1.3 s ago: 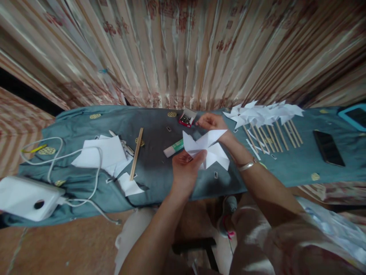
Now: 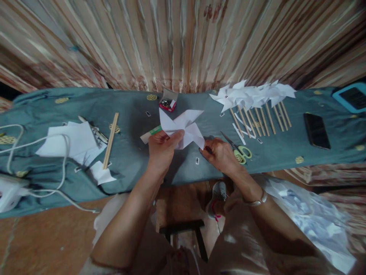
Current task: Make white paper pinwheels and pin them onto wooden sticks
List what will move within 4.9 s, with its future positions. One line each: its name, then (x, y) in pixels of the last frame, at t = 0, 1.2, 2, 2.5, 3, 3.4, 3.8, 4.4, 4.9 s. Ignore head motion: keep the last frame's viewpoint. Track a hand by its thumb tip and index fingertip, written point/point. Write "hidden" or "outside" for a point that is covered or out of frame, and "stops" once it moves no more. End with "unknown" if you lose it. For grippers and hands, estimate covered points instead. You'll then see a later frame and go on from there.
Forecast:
white paper pinwheel: (184, 129) (203, 145) stops
left hand: (184, 132)/(182, 132) (205, 147)/(203, 148) (205, 149)/(203, 147) (205, 149)/(204, 148) (206, 148)/(204, 148) (205, 149)/(204, 148) (208, 149)/(204, 146) stops
right hand: (203, 149)/(202, 153) (210, 151)/(209, 152) (210, 150)/(211, 152) (210, 149)/(211, 152) (210, 149)/(210, 152) (209, 150)/(211, 153) (207, 150)/(209, 151) (206, 150)/(208, 149) (207, 149)/(212, 126)

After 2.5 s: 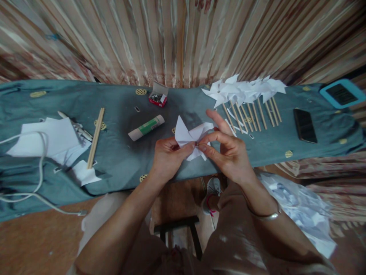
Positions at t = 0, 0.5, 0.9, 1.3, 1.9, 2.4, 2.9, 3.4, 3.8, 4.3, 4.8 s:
right hand: (201, 145)/(201, 148) (201, 145)/(200, 148) (200, 146)/(201, 149) (198, 146)/(200, 147) (196, 146)/(198, 145) (197, 145)/(203, 121) (196, 145)/(205, 118) (195, 144)/(203, 121) (195, 144)/(202, 122) (195, 144)/(200, 124) (194, 144)/(200, 127)

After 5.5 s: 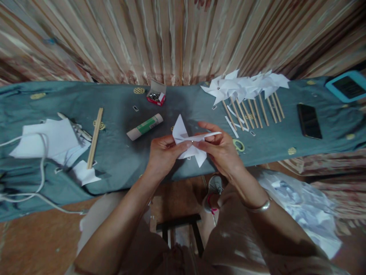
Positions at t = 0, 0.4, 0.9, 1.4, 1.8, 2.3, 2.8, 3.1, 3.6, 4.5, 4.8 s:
right hand: (193, 143)/(199, 126) (192, 143)/(198, 127) (192, 141)/(198, 126) (192, 144)/(194, 136) (189, 146)/(196, 147) (190, 145)/(204, 150) (191, 144)/(198, 147) (190, 145)/(197, 146) (190, 144)/(203, 149) (191, 144)/(191, 143) (189, 145)/(190, 143)

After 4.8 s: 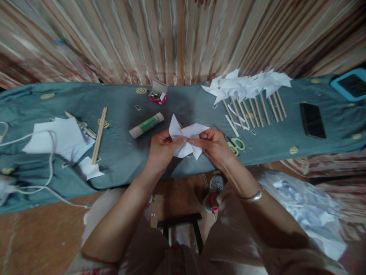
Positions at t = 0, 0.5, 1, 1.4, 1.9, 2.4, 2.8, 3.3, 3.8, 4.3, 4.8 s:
white paper pinwheel: (188, 138) (186, 138) (183, 140) (186, 139) (187, 140) (190, 139) (200, 139) (213, 140) (214, 163) (198, 188) (192, 185)
metal thumbtack: (188, 139) (186, 139) (183, 140) (186, 139) (188, 140) (191, 139) (200, 139) (213, 141) (214, 163) hidden hidden
wooden stick: (100, 136) (100, 136) (100, 136) (100, 136) (98, 136) (97, 138) (98, 136) (109, 136) (182, 192) (192, 183) (191, 183)
left hand: (190, 140)/(185, 135) (192, 139)/(185, 135) (183, 136)/(178, 133) (133, 115)/(140, 122) (102, 124)/(103, 122) (104, 122)/(103, 125) (107, 118)/(110, 120) (115, 119)/(114, 117) (193, 168)/(186, 166) (199, 174)/(196, 171) (195, 173)/(194, 172)
right hand: (187, 142)/(189, 140) (186, 141)/(188, 139) (183, 142)/(184, 137) (186, 141)/(193, 142) (187, 141)/(187, 134) (191, 140)/(191, 134) (200, 141)/(200, 132) (216, 143)/(212, 132) (217, 168)/(214, 155) (200, 189)/(200, 188) (197, 184)/(195, 184)

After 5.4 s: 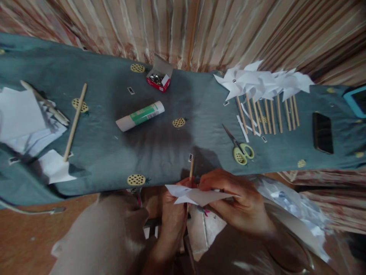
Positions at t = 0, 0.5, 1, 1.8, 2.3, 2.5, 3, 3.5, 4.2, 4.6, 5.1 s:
white paper pinwheel: (194, 195) (191, 192) (190, 187) (188, 183) (187, 180) (186, 179) stops
wooden stick: (189, 187) (189, 191) (189, 190) (189, 191) (188, 191) (187, 192) (187, 193) stops
left hand: (196, 185)/(193, 182) (194, 188)/(190, 183) (195, 187)/(189, 188) (192, 193)/(190, 188) (192, 199)/(191, 192) (191, 197)/(190, 197) (191, 192)/(190, 195) (192, 190)/(190, 192) (191, 193)/(191, 194) (191, 193)/(188, 197) (192, 191)/(190, 192)
right hand: (206, 193)/(200, 194) (204, 188)/(197, 188) (204, 184)/(197, 184) (202, 181)/(197, 180) (203, 177)/(196, 177) (201, 176)/(194, 176) (200, 175)/(193, 173) stops

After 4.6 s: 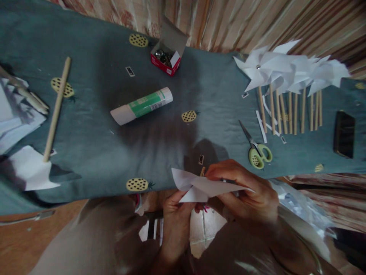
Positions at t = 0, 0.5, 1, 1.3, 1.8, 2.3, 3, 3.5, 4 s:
white paper pinwheel: (198, 186) (198, 186) (200, 181) (201, 173) (200, 168) (199, 169) (201, 169) (200, 168) (200, 166)
metal thumbtack: hidden hidden hidden (203, 173) (200, 170) (199, 167) (199, 165) stops
wooden stick: (194, 201) (194, 201) (194, 201) (194, 206) (195, 216) (196, 219) stops
left hand: (199, 199)/(196, 203) (201, 197)/(198, 198) (199, 195)/(195, 206) (202, 193)/(197, 208) (203, 194)/(199, 193) (205, 198)/(198, 193) (210, 200)/(198, 194) (210, 194)/(198, 193) (209, 193)/(198, 195)
right hand: (212, 182)/(207, 181) (213, 182)/(208, 180) (211, 181)/(209, 178) (206, 174)/(207, 172) (202, 172)/(201, 164) (200, 170)/(199, 163) (197, 169)/(198, 164) (197, 166)/(199, 160) (198, 165)/(200, 159)

